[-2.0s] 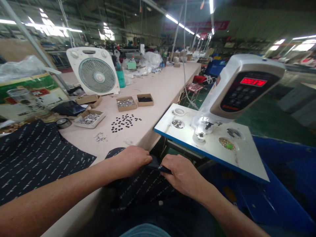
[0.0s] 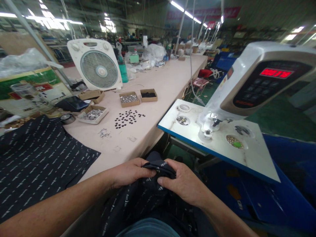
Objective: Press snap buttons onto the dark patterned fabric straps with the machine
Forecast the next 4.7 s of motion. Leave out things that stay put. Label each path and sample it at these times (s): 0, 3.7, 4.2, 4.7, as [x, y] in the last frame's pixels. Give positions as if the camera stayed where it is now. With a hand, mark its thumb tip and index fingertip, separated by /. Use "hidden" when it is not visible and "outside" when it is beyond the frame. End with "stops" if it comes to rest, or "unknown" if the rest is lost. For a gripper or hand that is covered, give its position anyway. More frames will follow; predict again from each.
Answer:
dark patterned fabric piece: [151, 194] hidden hidden [133, 178]

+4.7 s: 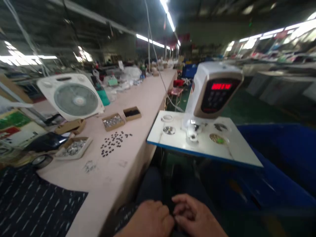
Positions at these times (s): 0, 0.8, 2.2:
dark patterned fabric piece: [127, 216] outside [167, 236]
left hand: outside/[168, 233] outside outside
right hand: [174, 224]/[171, 208] [169, 233]/[161, 213] outside/[158, 216]

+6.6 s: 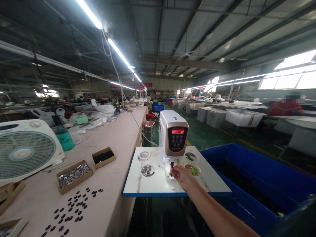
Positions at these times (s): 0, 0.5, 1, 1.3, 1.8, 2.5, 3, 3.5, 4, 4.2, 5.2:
dark patterned fabric piece: hidden hidden outside outside [178, 226] [174, 202] [173, 201] [172, 201] [172, 195] [171, 195] [167, 195]
right hand: [172, 165]/[175, 166] [173, 164]/[173, 166] outside/[163, 230] outside [177, 197]/[181, 205] [174, 173]/[176, 177] [173, 170]/[171, 170] [172, 170]/[171, 171] [172, 171]/[173, 171] stops

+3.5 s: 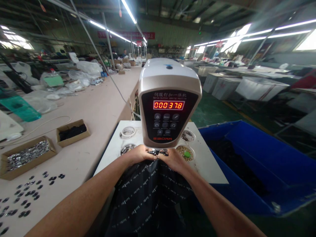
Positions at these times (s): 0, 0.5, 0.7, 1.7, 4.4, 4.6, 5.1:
dark patterned fabric piece: [151, 192] [153, 183] [152, 183] [148, 182] hidden hidden hidden

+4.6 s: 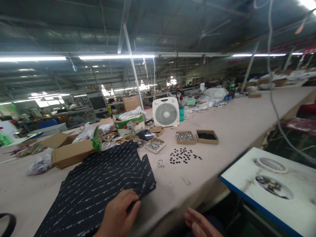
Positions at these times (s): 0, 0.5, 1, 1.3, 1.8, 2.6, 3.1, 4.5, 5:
dark patterned fabric piece: [116, 184] [184, 231] outside outside outside outside outside hidden hidden
left hand: [137, 201]/[138, 201] [185, 215]/[186, 186] [220, 223]/[225, 231] outside [218, 234]/outside outside [234, 233]/outside unknown

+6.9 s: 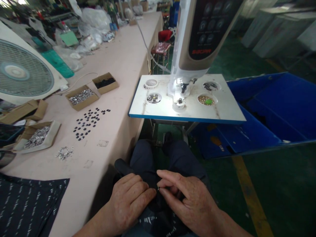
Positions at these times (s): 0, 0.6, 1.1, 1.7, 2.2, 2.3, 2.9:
dark patterned fabric piece: [156, 217] [162, 202] [158, 193] [156, 192] [156, 193] stops
left hand: [149, 199]/[156, 193] [148, 190]/[154, 190] [152, 190]/[150, 194] [159, 200]/[156, 196] [157, 200]/[153, 196] [157, 199]/[153, 197] [156, 202]/[153, 199]
right hand: [164, 189]/[156, 174] [165, 215]/[155, 176] [168, 189]/[152, 173] [163, 193]/[152, 174] [163, 193]/[152, 176] [163, 193]/[154, 180] [163, 199]/[153, 184]

